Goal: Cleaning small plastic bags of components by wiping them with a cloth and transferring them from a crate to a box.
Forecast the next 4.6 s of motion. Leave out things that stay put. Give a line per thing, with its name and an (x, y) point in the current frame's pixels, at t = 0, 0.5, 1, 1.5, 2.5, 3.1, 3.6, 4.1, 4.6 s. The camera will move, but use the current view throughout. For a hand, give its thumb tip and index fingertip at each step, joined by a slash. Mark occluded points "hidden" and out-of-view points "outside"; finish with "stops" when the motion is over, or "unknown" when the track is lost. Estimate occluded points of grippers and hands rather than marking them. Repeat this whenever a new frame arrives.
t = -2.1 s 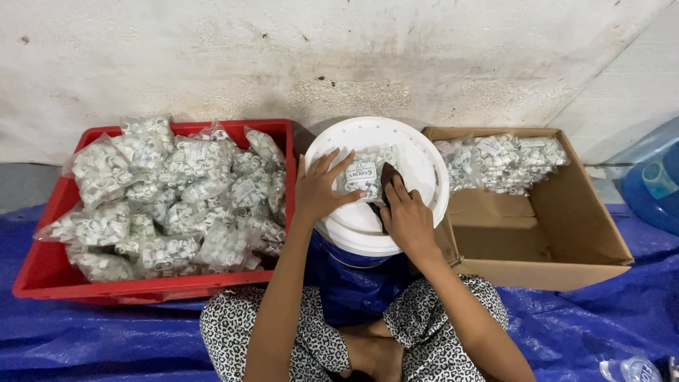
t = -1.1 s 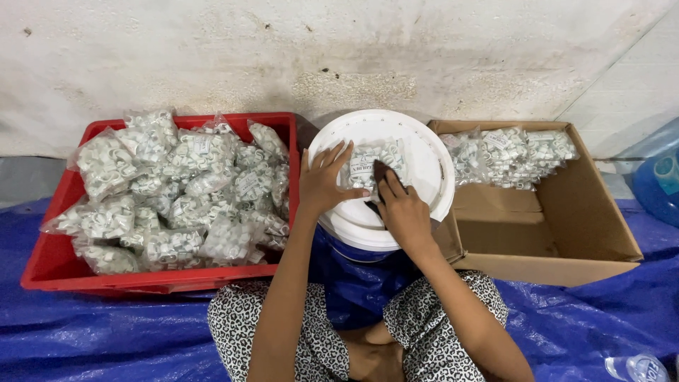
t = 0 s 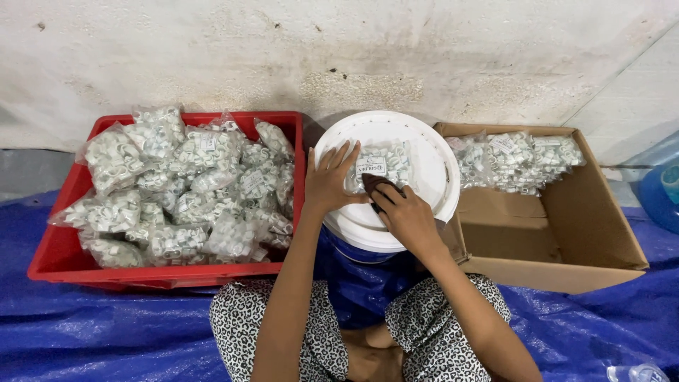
dark wiping cloth: (377, 188) (382, 186) (395, 190) (386, 187) (398, 185) (390, 184) (386, 186) (383, 187) (391, 187)
right hand: (382, 209)/(374, 193) (387, 207)/(381, 191) (396, 201)/(403, 187) (390, 207)/(390, 192) (396, 206)/(401, 182) (388, 207)/(387, 185) (388, 209)/(384, 188) (387, 209)/(382, 189) (390, 208)/(392, 186)

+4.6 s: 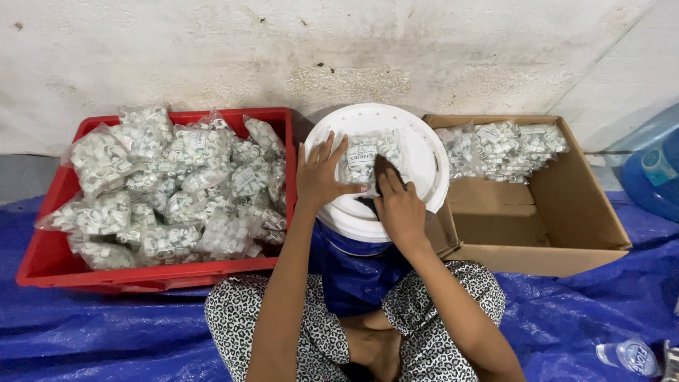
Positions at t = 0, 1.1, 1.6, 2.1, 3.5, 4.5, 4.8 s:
dark wiping cloth: (381, 178) (385, 177) (388, 179) (393, 182) (371, 172) (356, 169) (353, 169)
left hand: (368, 191)/(347, 137) (367, 186)/(346, 138) (369, 186)/(346, 138) (368, 187)/(345, 137) (362, 188)/(331, 134) (346, 187)/(337, 137) (341, 188)/(337, 137)
right hand: (381, 199)/(382, 176) (389, 193)/(387, 170) (394, 191)/(392, 169) (400, 186)/(396, 167) (371, 187)/(372, 164) (357, 179)/(355, 158) (357, 171)/(354, 153)

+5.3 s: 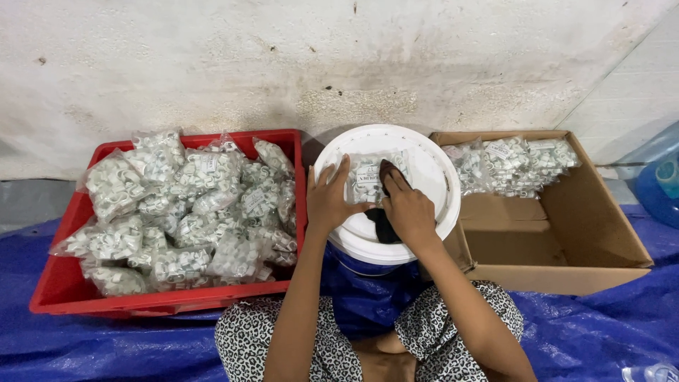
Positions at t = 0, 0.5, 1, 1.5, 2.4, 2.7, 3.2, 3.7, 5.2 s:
dark wiping cloth: (385, 198) (378, 203) (371, 207) (381, 208) (404, 199) (406, 199) (397, 198) (365, 198) (390, 205)
left hand: (373, 207)/(347, 158) (372, 207)/(345, 158) (370, 206)/(346, 159) (375, 206)/(346, 159) (375, 206)/(347, 159) (375, 207)/(348, 159) (377, 207)/(348, 160) (357, 207)/(346, 160) (377, 204)/(345, 157)
right hand: (390, 200)/(388, 178) (382, 217)/(383, 195) (379, 225)/(375, 203) (387, 222)/(386, 199) (411, 197)/(406, 176) (412, 195)/(404, 175) (402, 190)/(396, 170) (362, 193)/(366, 172) (396, 213)/(397, 192)

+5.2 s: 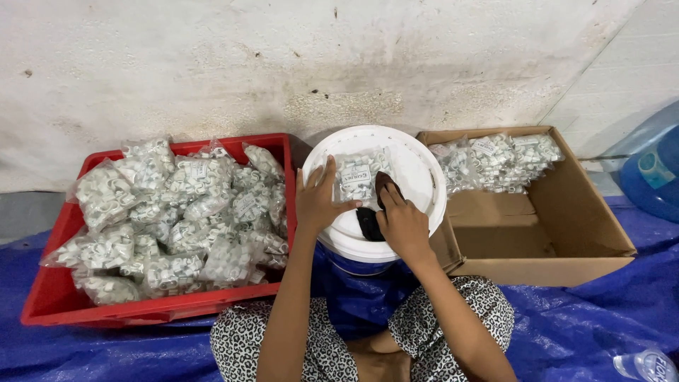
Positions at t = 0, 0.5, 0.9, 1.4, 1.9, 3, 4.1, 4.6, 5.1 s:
dark wiping cloth: (377, 204) (366, 205) (372, 204) (379, 203) (364, 204) (369, 205) (369, 202) (360, 204) (351, 207)
right hand: (382, 212)/(383, 191) (372, 218)/(373, 194) (374, 214)/(378, 194) (379, 208)/(388, 189) (368, 215)/(368, 197) (370, 214)/(372, 193) (370, 207)/(373, 185) (365, 212)/(365, 194) (358, 217)/(351, 202)

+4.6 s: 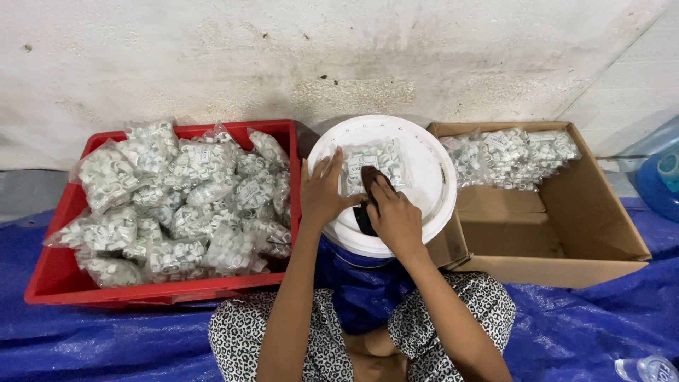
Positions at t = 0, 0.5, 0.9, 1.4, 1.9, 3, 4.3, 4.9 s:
right hand: (373, 205)/(373, 186) (366, 210)/(359, 194) (382, 202)/(389, 181) (372, 209)/(371, 191) (382, 207)/(390, 186) (379, 211)/(379, 187) (373, 216)/(365, 195) (375, 216)/(366, 197)

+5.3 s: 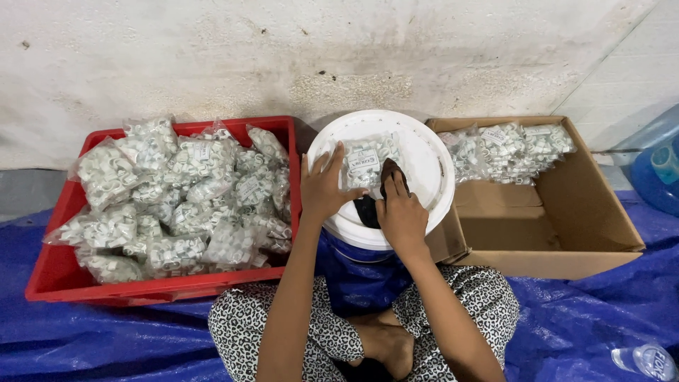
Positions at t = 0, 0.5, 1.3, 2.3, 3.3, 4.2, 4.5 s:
dark wiping cloth: (379, 193) (380, 193) (383, 193) (382, 192) (358, 196) (372, 191) (371, 191)
right hand: (384, 202)/(389, 180) (385, 202)/(390, 180) (388, 202)/(393, 179) (387, 202)/(393, 177) (369, 212)/(358, 192) (376, 199)/(382, 173) (376, 202)/(380, 177)

